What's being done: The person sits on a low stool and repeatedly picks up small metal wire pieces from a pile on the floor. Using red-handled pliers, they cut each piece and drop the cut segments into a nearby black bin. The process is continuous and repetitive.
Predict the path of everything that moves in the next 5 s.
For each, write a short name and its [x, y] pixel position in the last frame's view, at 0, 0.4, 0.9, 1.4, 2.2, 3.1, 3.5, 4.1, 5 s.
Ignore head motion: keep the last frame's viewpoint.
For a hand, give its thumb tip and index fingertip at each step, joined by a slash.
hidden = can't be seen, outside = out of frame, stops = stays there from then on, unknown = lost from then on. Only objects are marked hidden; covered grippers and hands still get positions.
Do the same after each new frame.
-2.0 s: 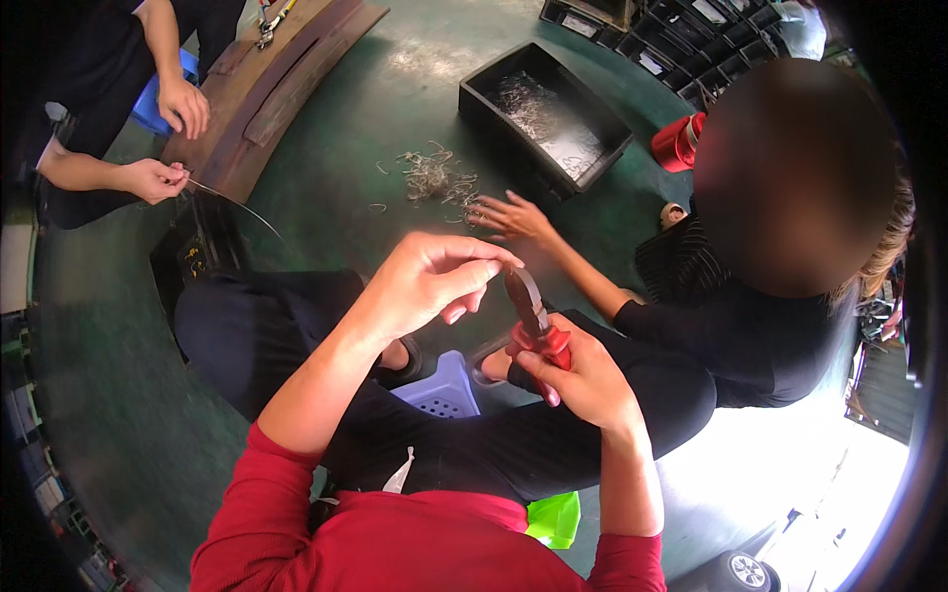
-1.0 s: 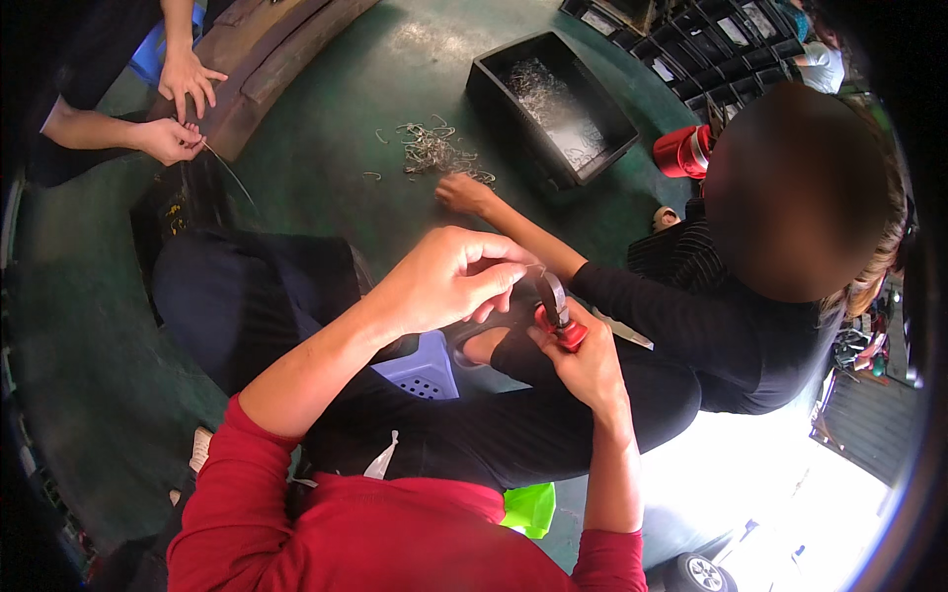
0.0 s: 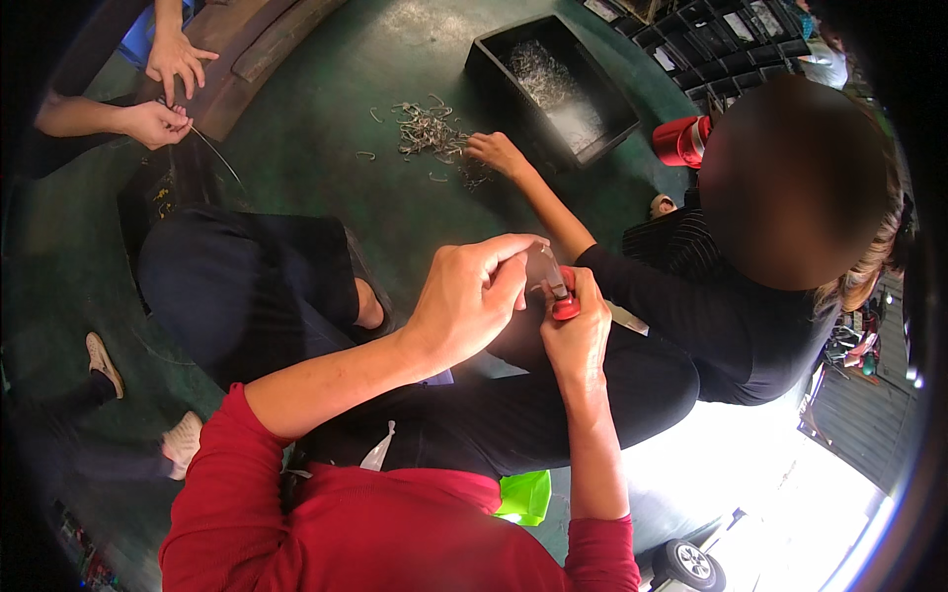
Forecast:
red-handled pliers: [560, 293] [554, 312] [523, 323] [532, 323] [557, 299] [552, 289] [597, 294] [591, 284] [569, 295]
small bent wire piece: [539, 246] [514, 212] [526, 216] [536, 232] [536, 243] [526, 234] [512, 207] hidden hidden
left hand: [522, 257]/[540, 244] [506, 202]/[517, 198] [512, 219]/[526, 203] [518, 231]/[538, 222] [514, 253]/[536, 244] [514, 245]/[529, 235] [513, 201]/[518, 200] [542, 116]/[547, 117] [490, 119]/[488, 115]
right hand: [553, 296]/[559, 277] [526, 325]/[525, 313] [515, 342]/[472, 326] [520, 344]/[483, 339] [538, 305]/[550, 294] [533, 293]/[547, 279] [580, 306]/[593, 301] [580, 297]/[597, 292] [566, 309]/[582, 302]

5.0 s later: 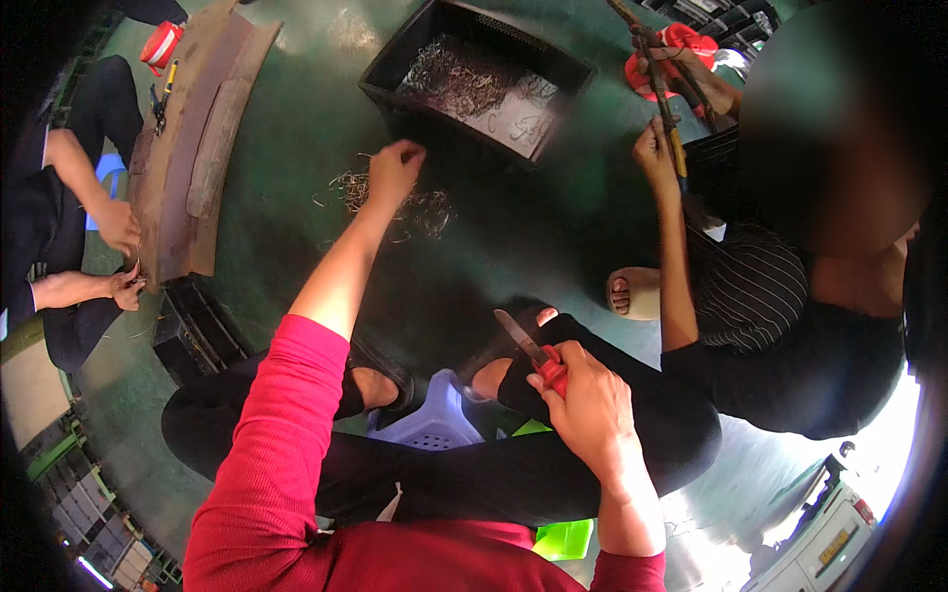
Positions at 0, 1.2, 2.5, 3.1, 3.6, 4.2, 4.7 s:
red-handled pliers: [541, 360] [506, 382] [466, 416] [504, 403] [503, 386] [498, 371] [447, 454]
small bent wire piece: hidden [391, 331] [394, 389] [448, 377] [449, 361] [438, 347] [378, 366]
left hand: [423, 154]/[420, 149] [383, 319]/[400, 304] [388, 393]/[404, 384] [402, 408]/[431, 390] [405, 406]/[427, 379] [402, 390]/[422, 364] [369, 375]/[391, 359]
right hand: [537, 379]/[560, 361] [495, 410]/[512, 378] [450, 440]/[468, 414] [488, 419]/[491, 403] [490, 383]/[491, 377] [500, 374]/[490, 355] [426, 488]/[424, 448]

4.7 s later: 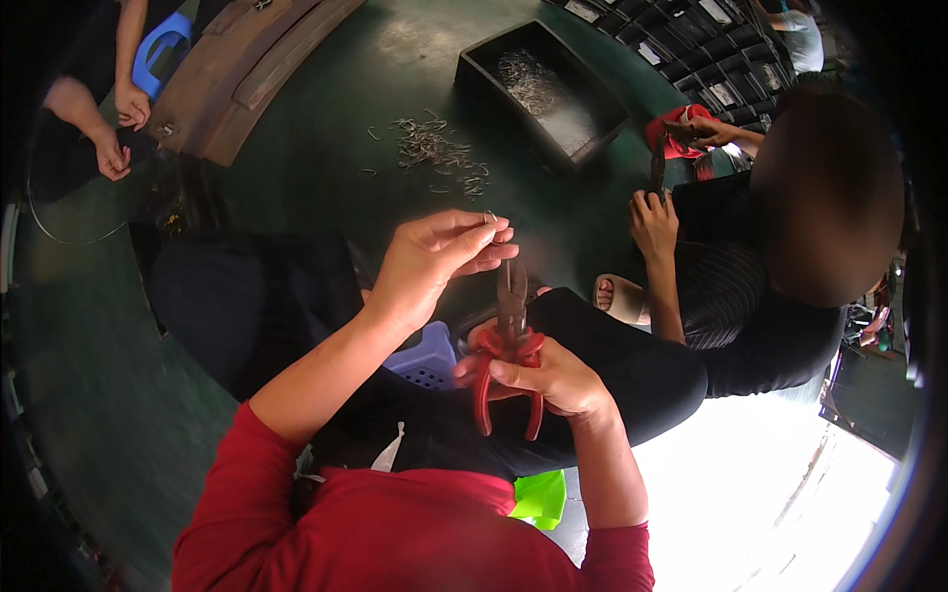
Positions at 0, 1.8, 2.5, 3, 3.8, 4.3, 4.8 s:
red-handled pliers: [510, 337] [549, 312] [546, 293] [562, 288] [537, 289] [551, 286] [550, 290]
small bent wire piece: [492, 223] [520, 259] [507, 234] [524, 84] hidden hidden hidden
small bent wire piece: hidden hidden hidden hidden hidden [494, 165] [467, 205]
left hand: [485, 226]/[501, 224] [497, 275]/[517, 254] [487, 244]/[495, 234] [526, 96]/[517, 83] [447, 183]/[444, 176] [486, 168]/[491, 164] [457, 222]/[467, 210]
right hand: [490, 365]/[472, 341] [537, 312]/[546, 299] [536, 303]/[546, 286] [550, 301]/[564, 292] [532, 301]/[545, 287] [536, 299]/[553, 282] [537, 309]/[552, 290]

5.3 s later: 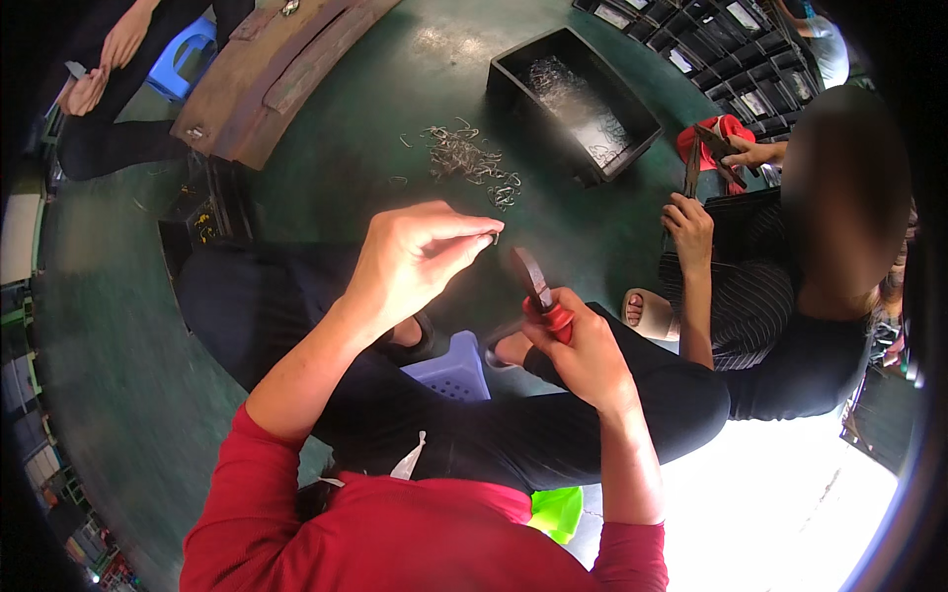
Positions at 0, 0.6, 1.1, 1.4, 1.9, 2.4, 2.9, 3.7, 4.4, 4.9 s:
red-handled pliers: [544, 303] [538, 307] [538, 309] [545, 308] [568, 310] [569, 300] [571, 297] [526, 343] [553, 322] [554, 326]
small bent wire piece: [495, 237] [502, 248] [503, 253] [512, 254] [540, 263] [540, 253] [522, 234] [525, 251] [520, 272] [528, 265]
left hand: [480, 242]/[495, 223] [489, 250]/[507, 248] [491, 256]/[507, 252] [493, 259]/[516, 258] [506, 272]/[536, 263] [510, 279]/[529, 261] [507, 242]/[524, 234] [502, 244]/[534, 232] [511, 275]/[525, 279] [511, 266]/[535, 262]
right hand: [527, 328]/[536, 312] [519, 332]/[525, 317] [520, 335]/[530, 321] [524, 333]/[537, 318] [548, 315]/[556, 304] [561, 299]/[563, 282] [556, 316]/[560, 297] [501, 366]/[481, 367] [551, 337]/[560, 320] [533, 348]/[538, 333]

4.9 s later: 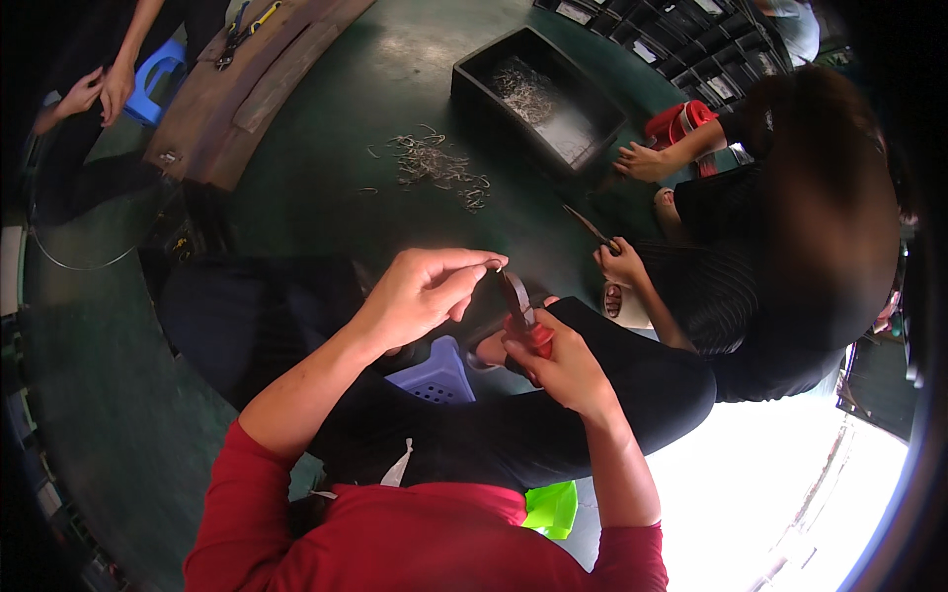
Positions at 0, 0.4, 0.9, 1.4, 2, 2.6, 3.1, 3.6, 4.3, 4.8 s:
red-handled pliers: [527, 324] [527, 326] [536, 304] [535, 292] [553, 295] [570, 305] [545, 313] [529, 306] [548, 300] [524, 313]
small bent wire piece: [496, 266] [496, 272] [507, 265] [503, 250] [490, 226] [542, 87] hidden hidden hidden hidden
small bent wire piece: [369, 189] [369, 189] [369, 189] [369, 189] [369, 189] [368, 192] [367, 194] [375, 155] [495, 209] [490, 248]
left hand: [478, 269]/[502, 263] [480, 276]/[507, 269] [489, 275]/[515, 260] [485, 263]/[508, 246] [485, 235]/[497, 222] [544, 91]/[525, 71] [360, 190]/[359, 187] [379, 178]/[380, 173] [481, 197]/[488, 194] [476, 249]/[502, 247]
right hand: [508, 347]/[512, 332] [511, 350]/[517, 339] [524, 312]/[528, 301] [532, 294]/[532, 276] [534, 318]/[537, 300] [556, 326]/[560, 311] [536, 327]/[542, 311] [527, 325]/[533, 307] [532, 329]/[536, 308] [506, 339]/[508, 326]

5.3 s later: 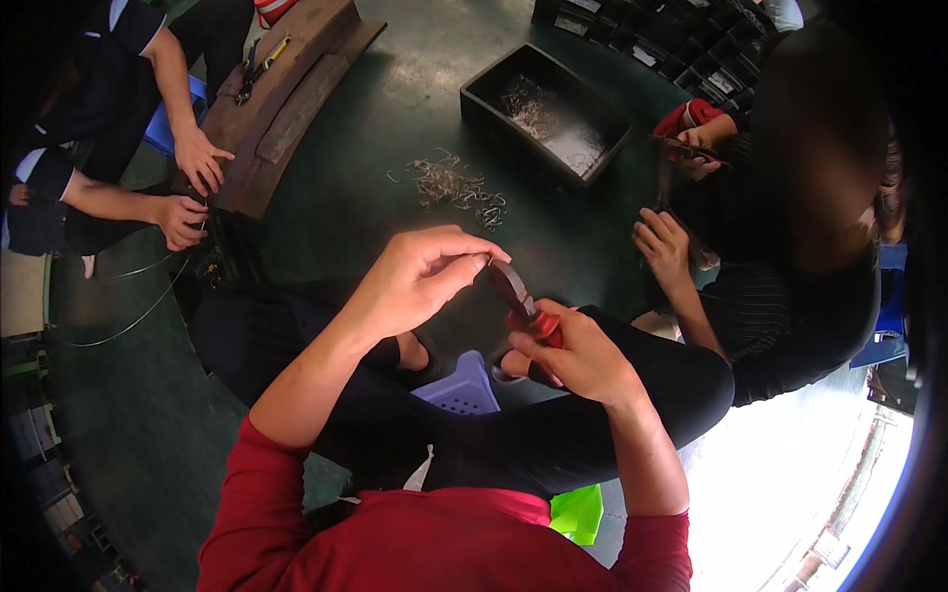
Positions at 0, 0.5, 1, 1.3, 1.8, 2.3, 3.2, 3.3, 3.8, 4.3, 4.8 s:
red-handled pliers: [530, 314] [532, 309] [549, 307] [556, 307] [542, 312] [543, 313] [555, 313] [555, 312] [555, 302] [503, 336] [531, 317]
small bent wire piece: [489, 258] [491, 255] [505, 261] [515, 260] [504, 253] [507, 257] [508, 274] [507, 275] [495, 247] [483, 225] [488, 244]
left hand: [480, 260]/[502, 258] [480, 255]/[505, 257] [484, 272]/[503, 266] [495, 268]/[510, 264] [490, 259]/[521, 254] [492, 262]/[519, 260] [487, 290]/[497, 282] [488, 290]/[499, 278] [483, 259]/[495, 252] [472, 227]/[496, 219] [456, 212]/[487, 206]
right hand: [513, 340]/[519, 333] [514, 335]/[523, 330] [527, 324]/[539, 316] [532, 322]/[544, 312] [518, 335]/[522, 325] [520, 335]/[524, 328] [540, 320]/[551, 303] [545, 321]/[551, 298] [542, 315]/[551, 296] [491, 340]/[464, 358] [504, 327]/[511, 328]

